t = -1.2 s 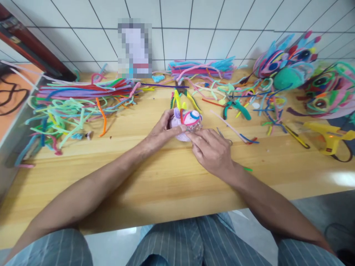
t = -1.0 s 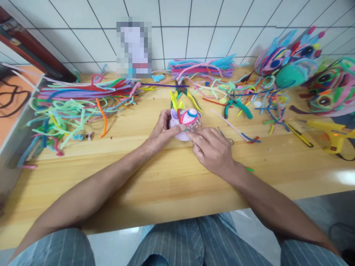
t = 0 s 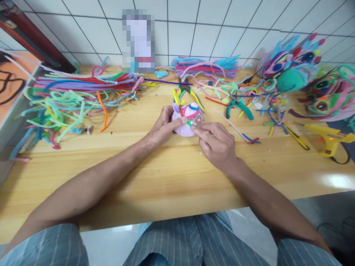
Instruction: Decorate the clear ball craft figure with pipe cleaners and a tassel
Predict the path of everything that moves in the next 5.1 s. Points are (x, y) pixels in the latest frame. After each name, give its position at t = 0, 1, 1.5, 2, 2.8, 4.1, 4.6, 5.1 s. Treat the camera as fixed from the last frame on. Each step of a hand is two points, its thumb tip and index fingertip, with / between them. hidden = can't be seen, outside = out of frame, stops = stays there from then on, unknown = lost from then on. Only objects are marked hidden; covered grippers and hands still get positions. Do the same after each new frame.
long green pipe cleaner: (192, 126) (209, 135) (207, 133) (206, 133) (202, 129) (194, 127) stops
left hand: (186, 117)/(178, 111) (188, 115)/(180, 108) (185, 115)/(181, 111) (190, 124)/(182, 108) (187, 116)/(181, 110) unknown

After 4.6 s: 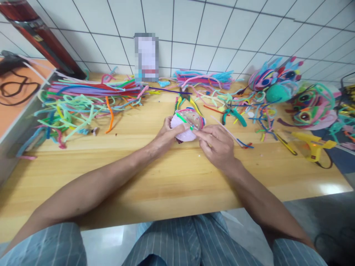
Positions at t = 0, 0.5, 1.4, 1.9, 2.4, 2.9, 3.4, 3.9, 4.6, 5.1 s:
long green pipe cleaner: (192, 129) (194, 129) (202, 134) (203, 137) (202, 138) (200, 139) (202, 139) (201, 140) stops
left hand: (190, 123)/(179, 118) (188, 118)/(191, 122) unknown

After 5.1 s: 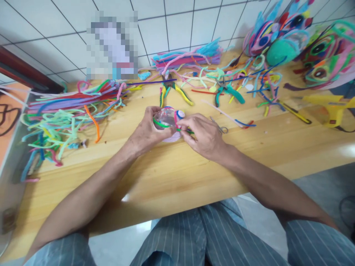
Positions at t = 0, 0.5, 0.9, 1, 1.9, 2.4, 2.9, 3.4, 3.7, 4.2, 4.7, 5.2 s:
clear ball craft figure with yellow horns: (168, 122) (168, 123) (167, 121) (166, 122) (172, 119) (175, 121) (174, 122) (174, 122) (176, 123) (169, 121) (159, 116) (155, 109)
long green pipe cleaner: (189, 132) (188, 136) (184, 134) (184, 132) (225, 139) (229, 134) (225, 133) (225, 136) (228, 143) (215, 134) (200, 125) (206, 131)
left hand: (177, 129)/(162, 112) (176, 133)/(165, 112) (179, 132)/(164, 112) (178, 130)/(161, 110) (186, 133)/(161, 107) (187, 135)/(166, 108) (189, 137)/(161, 108) (188, 138)/(159, 110) (188, 139)/(161, 111) (182, 133)/(157, 111) (174, 125)/(147, 107) (174, 125)/(138, 97)
right hand: (183, 128)/(176, 127) (185, 130)/(175, 127) (182, 134)/(176, 131) (185, 141)/(180, 138) (185, 137)/(183, 134) (191, 133)/(186, 134) (190, 135)/(186, 133) (191, 137)/(188, 137) (192, 138)/(190, 141) (197, 140)/(199, 141) (264, 104)/(265, 104) (236, 92)/(236, 91)

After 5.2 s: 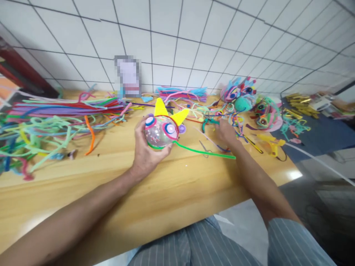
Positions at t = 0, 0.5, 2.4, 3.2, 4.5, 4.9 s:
clear ball craft figure with yellow horns: (161, 131) (151, 123) (163, 132) (157, 125) (165, 134) (168, 136)
long green pipe cleaner: (200, 152) (194, 134) (186, 116) (190, 116) (222, 154) (224, 158)
green-handled pliers: (211, 123) (222, 148) (220, 238) (190, 233) (190, 149) (190, 148)
short red pipe cleaner: hidden (204, 137) (193, 144) stops
left hand: (173, 145)/(149, 119) (168, 135)/(140, 113) (167, 137)/(154, 124) (166, 134)/(149, 118) (177, 148)/(152, 124) (179, 150)/(156, 126)
right hand: (217, 125)/(217, 123) (230, 153)/(227, 148) (224, 220)/(206, 214) (197, 259)/(189, 235) (191, 153)/(191, 137) (191, 151)/(191, 137)

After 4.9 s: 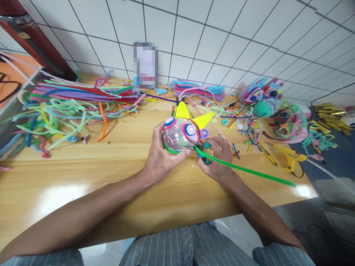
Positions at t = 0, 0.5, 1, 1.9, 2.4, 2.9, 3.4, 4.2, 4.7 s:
long green pipe cleaner: (240, 168) (241, 164) (237, 163) (236, 157) (234, 159) (223, 128) (232, 131) (238, 138) (238, 138)
green-handled pliers: (203, 151) (204, 152) (203, 153) (202, 152) (201, 153) (202, 153) (232, 141) (242, 144) (247, 147)
left hand: (190, 151)/(169, 123) (191, 152)/(172, 124) (190, 152)/(172, 124) (191, 152)/(171, 127) (192, 152)/(171, 128) (191, 149)/(171, 128) (184, 143)/(165, 125) (184, 144)/(167, 124) (189, 149)/(169, 125)
right hand: (200, 153)/(204, 139) (201, 153)/(203, 141) (201, 154)/(201, 143) (199, 154)/(201, 144) (200, 154)/(199, 144) (199, 153)/(199, 140) (220, 147)/(223, 136) (227, 141)/(232, 137) (189, 145)/(192, 136)

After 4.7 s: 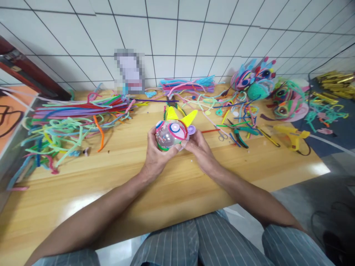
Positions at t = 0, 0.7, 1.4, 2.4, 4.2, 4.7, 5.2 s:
clear ball craft figure with yellow horns: (171, 134) (178, 135) (177, 135) (181, 134) (165, 134) (171, 135) (173, 134)
yellow hot glue gun: (292, 135) (292, 135) (292, 135) (292, 135) (292, 135) (289, 132) (310, 125)
left hand: (181, 145)/(160, 126) (184, 149)/(167, 125) (186, 151)/(165, 126) (182, 148)/(170, 126) (173, 142)/(156, 126) (176, 144)/(164, 126) (179, 144)/(164, 126)
right hand: (180, 141)/(184, 132) (188, 140)/(189, 132) (187, 145)/(188, 134) (193, 137)/(193, 130) (241, 125)/(242, 127) (281, 133)/(287, 134) (282, 131)/(279, 131)

